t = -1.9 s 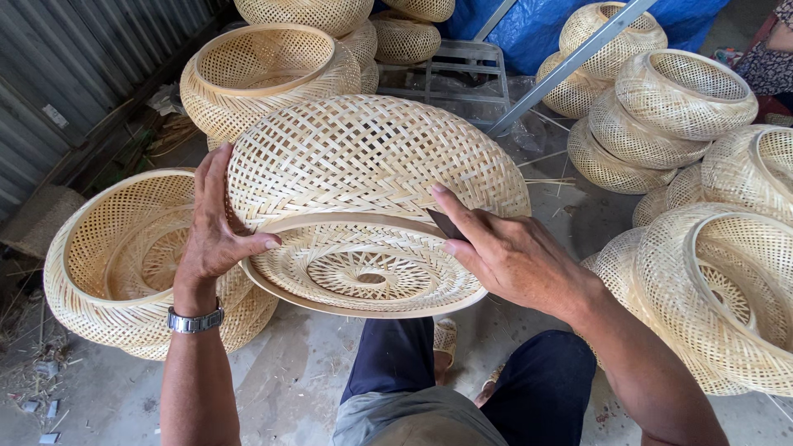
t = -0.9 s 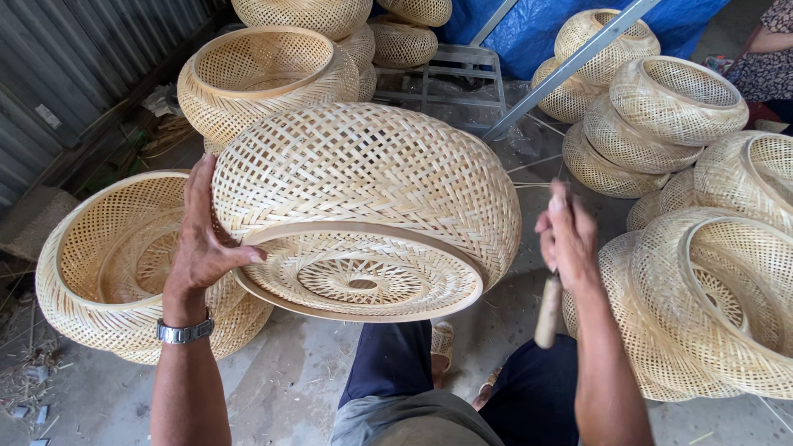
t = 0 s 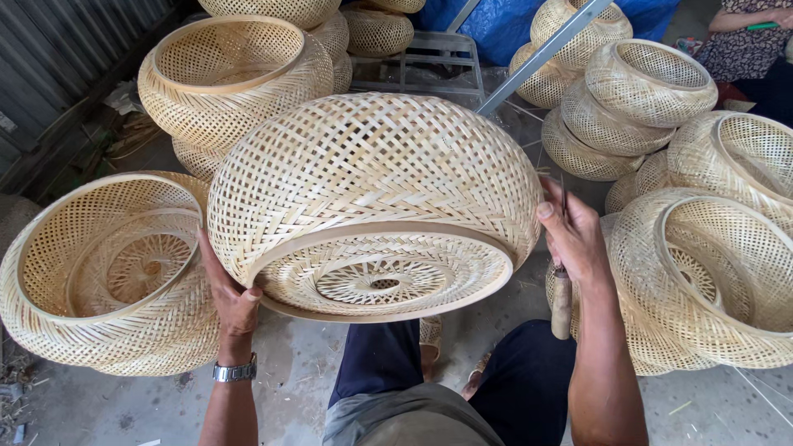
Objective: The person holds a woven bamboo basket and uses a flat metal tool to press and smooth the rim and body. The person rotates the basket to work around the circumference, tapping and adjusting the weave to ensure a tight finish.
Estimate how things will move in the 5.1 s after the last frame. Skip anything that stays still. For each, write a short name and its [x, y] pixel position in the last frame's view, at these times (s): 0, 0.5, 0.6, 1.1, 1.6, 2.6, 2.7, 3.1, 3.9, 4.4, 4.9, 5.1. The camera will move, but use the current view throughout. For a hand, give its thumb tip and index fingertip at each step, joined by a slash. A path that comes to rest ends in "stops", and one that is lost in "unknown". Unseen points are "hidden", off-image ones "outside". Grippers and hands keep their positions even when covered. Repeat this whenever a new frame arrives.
round woven bamboo basket: [375, 206] [350, 212] [352, 211] [345, 205] [339, 209] [364, 208] [362, 210] [369, 211] [375, 204] [384, 194] [382, 191] [385, 197]
knife with wooden handle: [563, 263] [530, 258] [523, 255] [505, 319] [480, 323] [539, 281] [538, 283] [524, 316] [501, 329] [503, 344] [466, 374] [452, 372]
left hand: [258, 292]/[201, 229] [255, 275]/[176, 138] [276, 259]/[231, 117] [260, 247]/[210, 123] [242, 244]/[181, 141] [240, 251]/[203, 180] [237, 250]/[199, 182] [311, 267]/[264, 192] [363, 245]/[329, 193] [350, 217]/[339, 170] [331, 207]/[332, 161] [331, 213]/[335, 167]
right hand: [542, 206]/[536, 181] [496, 199]/[501, 173] [489, 199]/[497, 173] [499, 250]/[488, 245] [478, 265]/[471, 248] [504, 257]/[512, 202] [499, 260]/[510, 205] [479, 280]/[505, 229] [458, 301]/[486, 255] [499, 271]/[485, 245] [457, 323]/[443, 326] [432, 318]/[432, 330]

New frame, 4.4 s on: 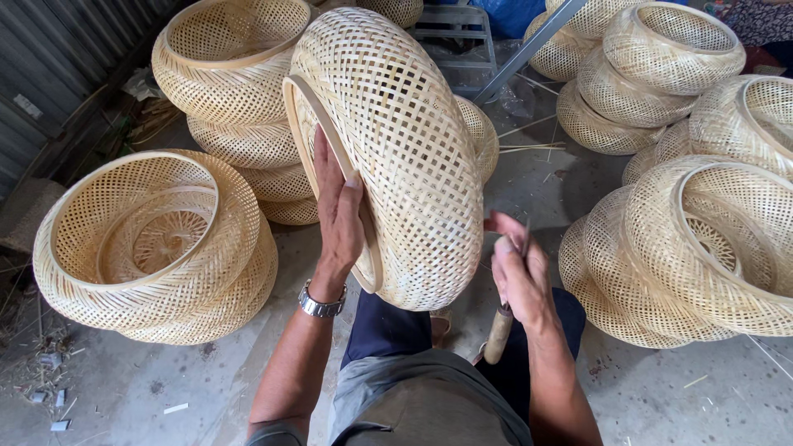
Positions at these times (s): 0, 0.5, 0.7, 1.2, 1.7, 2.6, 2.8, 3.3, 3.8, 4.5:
round woven bamboo basket: [387, 159] [385, 156] [388, 162] [394, 170] [400, 199] [445, 232] [448, 220] [434, 192] [463, 245] [463, 205]
knife with wooden handle: [506, 310] [471, 344] [457, 342] [483, 287] [485, 243] [512, 223] [520, 214] [518, 240] [521, 228] [544, 212]
left hand: [352, 181]/[341, 133] [334, 172]/[335, 126] [334, 177]/[338, 132] [318, 173]/[340, 139] [338, 126]/[365, 131] [382, 220]/[395, 199] [383, 214]/[395, 194] [371, 159]/[382, 144] [394, 238]/[417, 227] [390, 228]/[413, 214]
right hand: [503, 237]/[491, 213] [462, 294]/[449, 298] [437, 290]/[438, 301] [477, 246]/[452, 237] [464, 208]/[462, 207] [503, 163]/[501, 167] [510, 158]/[506, 165] [491, 212]/[497, 216] [499, 182]/[501, 184] [524, 163]/[525, 168]

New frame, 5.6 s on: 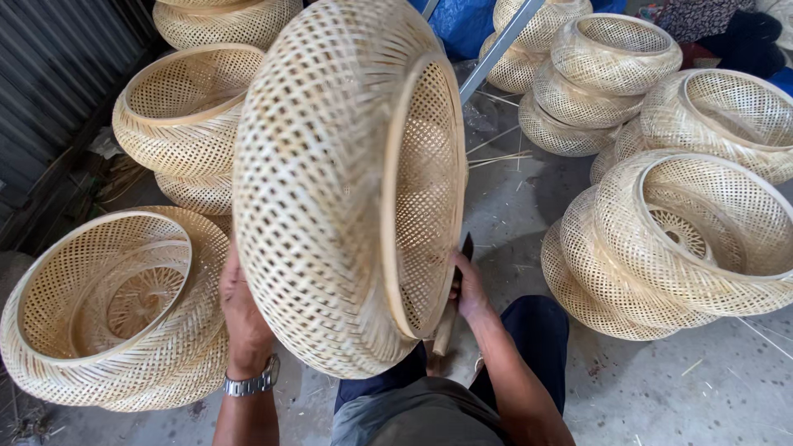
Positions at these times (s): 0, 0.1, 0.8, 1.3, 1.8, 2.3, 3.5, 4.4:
round woven bamboo basket: [349, 183] [342, 183] [408, 189] [419, 183] [437, 154] [440, 158] [414, 177] [402, 193]
knife with wooden handle: [454, 297] [465, 289] [566, 207] [570, 200] [586, 208] [577, 120] [555, 267] [536, 294]
left hand: [246, 263]/[248, 227] [226, 267]/[230, 233] [283, 229]/[307, 206] [304, 229]/[317, 212] [302, 208]/[321, 189] [304, 210]/[328, 192] [324, 257]/[324, 234] [315, 268]/[286, 242]
right hand: [455, 251]/[442, 261] [464, 246]/[455, 256] [527, 167]/[535, 186] [533, 159]/[545, 179] [552, 130]/[564, 145] [543, 128]/[558, 141] [541, 231]/[543, 210] [493, 288]/[526, 236]

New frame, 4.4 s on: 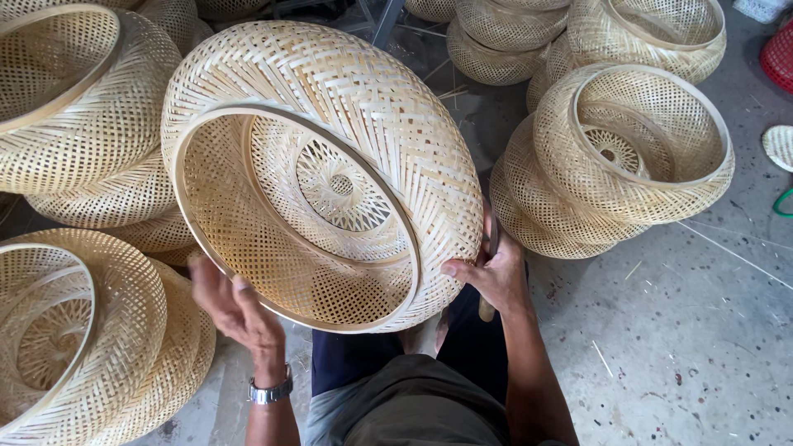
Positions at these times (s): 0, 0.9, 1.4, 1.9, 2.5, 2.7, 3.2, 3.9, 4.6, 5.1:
round woven bamboo basket: [322, 176] [290, 164] [281, 182] [274, 194] [289, 191] [267, 192] [252, 205] [249, 209] [243, 213] [239, 216]
knife with wooden handle: [491, 263] [474, 291] [489, 196] [442, 155] [448, 161] [452, 155] [419, 209] [401, 210] [379, 213] [410, 214]
left hand: [242, 284]/[201, 261] [313, 157]/[315, 146] [341, 202]/[342, 191] [374, 228]/[373, 214] [307, 188]/[296, 161] [303, 196]/[294, 175] [313, 224]/[286, 196] [324, 222]/[297, 194] [310, 221]/[288, 203] [313, 221]/[290, 203]
right hand: [443, 266]/[473, 196] [460, 241]/[483, 205] [444, 176]/[459, 129] [405, 163]/[423, 119] [421, 157]/[427, 134] [452, 160]/[452, 107] [404, 227]/[402, 153] [391, 228]/[371, 160] [371, 235]/[356, 162] [367, 228]/[342, 169]

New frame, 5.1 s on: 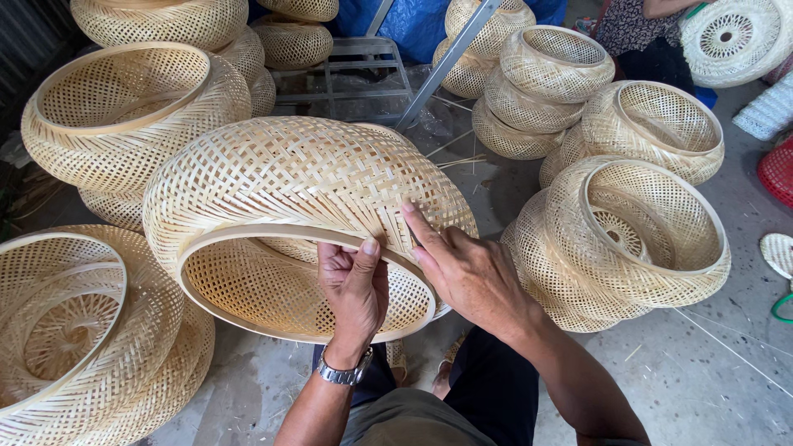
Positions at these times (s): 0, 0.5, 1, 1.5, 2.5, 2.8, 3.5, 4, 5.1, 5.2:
knife with wooden handle: [458, 251] [482, 257] [480, 264] [474, 260] [451, 256] [444, 255] [517, 256] hidden hidden hidden
left hand: [370, 244]/[354, 225] [366, 244]/[353, 229] [345, 224]/[342, 212] [346, 227]/[346, 216] [327, 227]/[325, 220] [336, 229]/[335, 217] [333, 233]/[333, 216] [327, 233]/[329, 218] [322, 231]/[321, 218] [316, 235]/[315, 220]
right hand: [415, 257]/[409, 203] [421, 249]/[404, 218] [420, 250]/[388, 222] [420, 249]/[397, 217] [532, 173]/[568, 127] [426, 266]/[428, 198] [420, 261]/[387, 225] [457, 207]/[453, 145] [446, 225]/[436, 199] [474, 187]/[477, 148]

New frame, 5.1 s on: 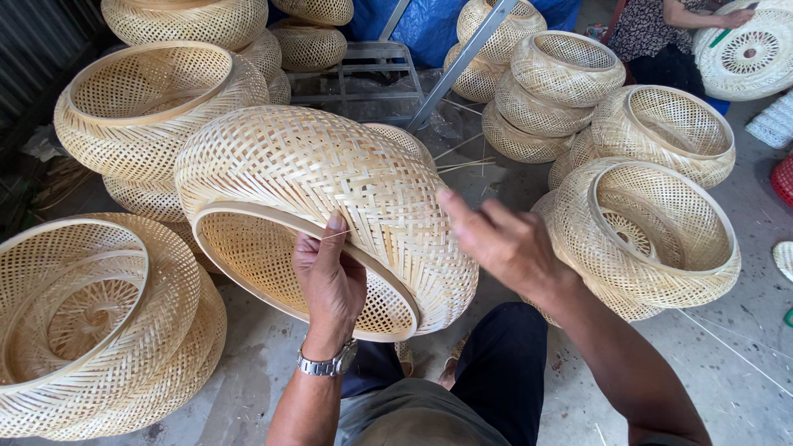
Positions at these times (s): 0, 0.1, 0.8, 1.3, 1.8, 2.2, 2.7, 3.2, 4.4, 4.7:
round woven bamboo basket: [326, 222] [325, 221] [321, 222] [324, 223] [332, 217] [335, 218] [338, 221] [354, 223] [336, 212] [330, 215]
knife with wooden handle: hidden hidden [431, 236] [475, 249] [517, 261] [482, 240] [439, 214] [488, 181] [456, 255] [453, 254]
left hand: [334, 219]/[333, 207] [328, 223]/[327, 209] [321, 222]/[320, 208] [325, 224]/[330, 212] [348, 219]/[359, 202] [351, 219]/[356, 211] [374, 231]/[373, 215] [282, 219]/[314, 207] [347, 216]/[335, 187] [346, 219]/[335, 190]
right hand: [453, 217]/[445, 190] [482, 182]/[485, 144] [429, 251]/[401, 208] [462, 200]/[464, 148] [425, 256]/[398, 217] [517, 175]/[538, 133] [424, 229]/[432, 175] [449, 208]/[461, 155] [422, 253]/[433, 227] [420, 256]/[430, 233]

